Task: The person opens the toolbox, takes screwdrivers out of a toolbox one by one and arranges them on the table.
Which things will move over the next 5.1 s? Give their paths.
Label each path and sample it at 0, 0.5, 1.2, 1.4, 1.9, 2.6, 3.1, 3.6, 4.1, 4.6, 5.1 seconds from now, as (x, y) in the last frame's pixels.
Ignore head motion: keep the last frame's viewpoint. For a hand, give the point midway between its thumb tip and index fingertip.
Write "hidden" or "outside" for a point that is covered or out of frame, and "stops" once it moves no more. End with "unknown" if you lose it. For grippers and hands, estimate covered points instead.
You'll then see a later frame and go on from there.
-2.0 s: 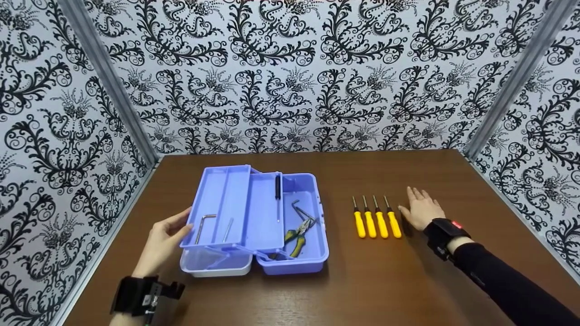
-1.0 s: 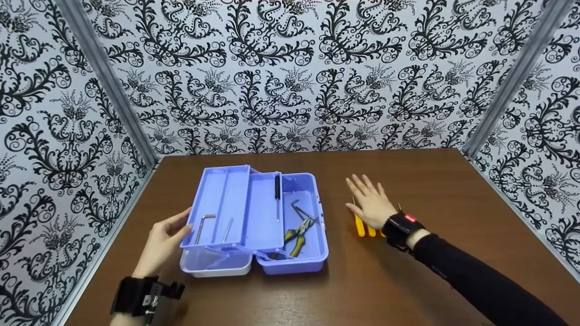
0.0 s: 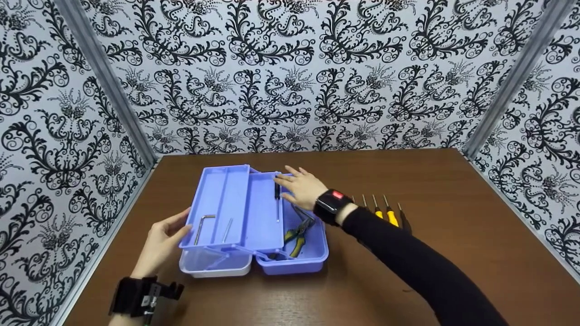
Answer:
long black-handled screwdriver: (277, 194) (276, 195) (272, 200) (270, 200) (267, 192) (307, 175) (347, 193) (386, 204) (420, 212) (418, 219) (417, 220)
right hand: (279, 190) (276, 196) (271, 198) (270, 200) (267, 190) (309, 183) (346, 192) (385, 203) (420, 210) (418, 219) (417, 220)

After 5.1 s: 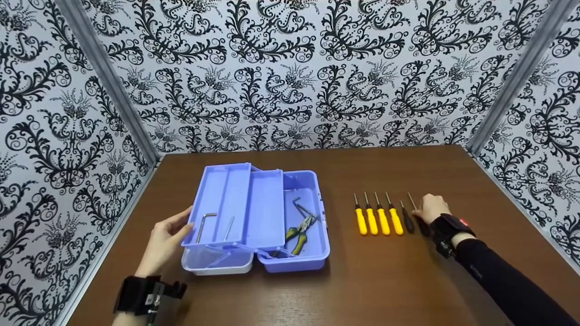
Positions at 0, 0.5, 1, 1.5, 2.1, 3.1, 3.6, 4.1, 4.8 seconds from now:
purple toolbox with white lid and pink handle: (260, 219) (260, 219) (260, 219) (260, 219) (260, 219) (260, 220) (260, 217) (262, 214) (275, 211)
left hand: (195, 219) (194, 219) (195, 219) (195, 219) (194, 219) (191, 228) (184, 219) (186, 208) (233, 225)
right hand: (419, 218) (421, 217) (407, 191) (374, 196) (335, 213) (324, 220) stops

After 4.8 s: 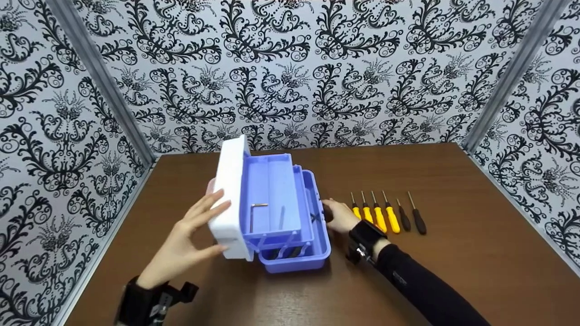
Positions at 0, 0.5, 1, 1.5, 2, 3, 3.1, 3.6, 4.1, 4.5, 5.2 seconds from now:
purple toolbox with white lid and pink handle: (272, 211) (277, 211) (284, 209) (289, 212) (292, 214) stops
left hand: (230, 225) (238, 214) (268, 216) (304, 225) (317, 233) (289, 223) (287, 223) (289, 223) (292, 223) (295, 224) (310, 225)
right hand: (323, 217) (326, 215) (325, 218) (328, 217) (331, 215) (326, 195) (324, 196) (323, 204) (323, 204) (322, 204) (330, 205)

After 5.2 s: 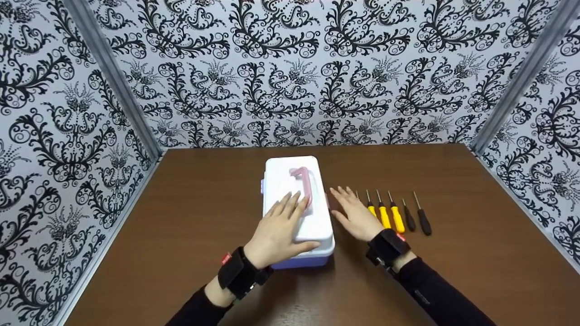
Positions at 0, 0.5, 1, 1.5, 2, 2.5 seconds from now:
purple toolbox with white lid and pink handle: (298, 211) (298, 210) (298, 211) (284, 214) (260, 215) (244, 201)
left hand: (315, 223) (320, 225) (318, 226) (298, 234) (264, 240) (224, 216)

